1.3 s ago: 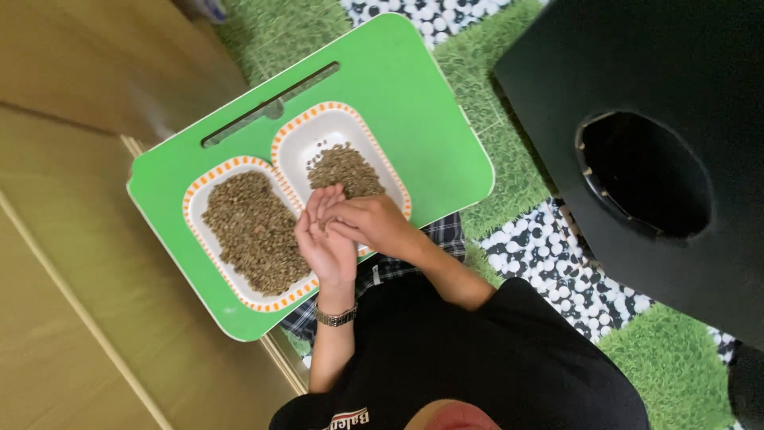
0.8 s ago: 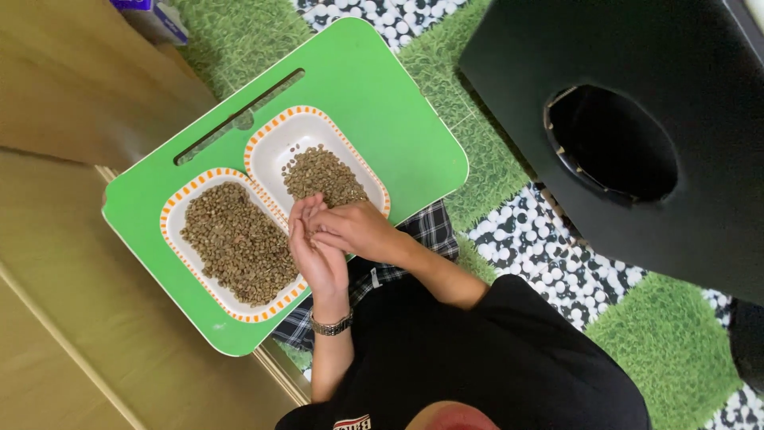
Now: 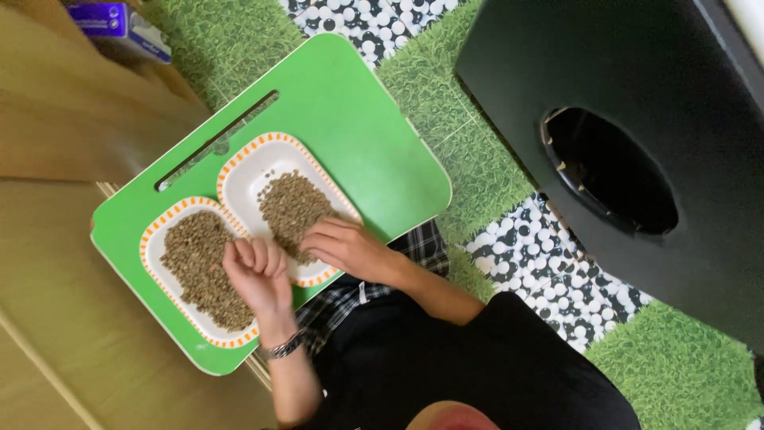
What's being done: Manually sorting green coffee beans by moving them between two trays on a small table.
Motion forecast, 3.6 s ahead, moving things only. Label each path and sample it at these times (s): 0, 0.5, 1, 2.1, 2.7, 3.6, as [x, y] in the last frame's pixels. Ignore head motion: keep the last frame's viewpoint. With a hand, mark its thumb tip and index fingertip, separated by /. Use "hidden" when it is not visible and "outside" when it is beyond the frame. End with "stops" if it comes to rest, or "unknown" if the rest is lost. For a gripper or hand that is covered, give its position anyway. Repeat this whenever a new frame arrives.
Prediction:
left hand: [222, 246]/[248, 265] [307, 230]/[309, 216] [291, 267]/[285, 247] [206, 326]/[177, 305] [213, 317]/[181, 304] [203, 319]/[186, 310]
right hand: [309, 248]/[303, 248] [348, 235]/[344, 230] [309, 240]/[303, 231] [222, 323]/[182, 304] [217, 329]/[181, 302] [215, 325]/[190, 312]

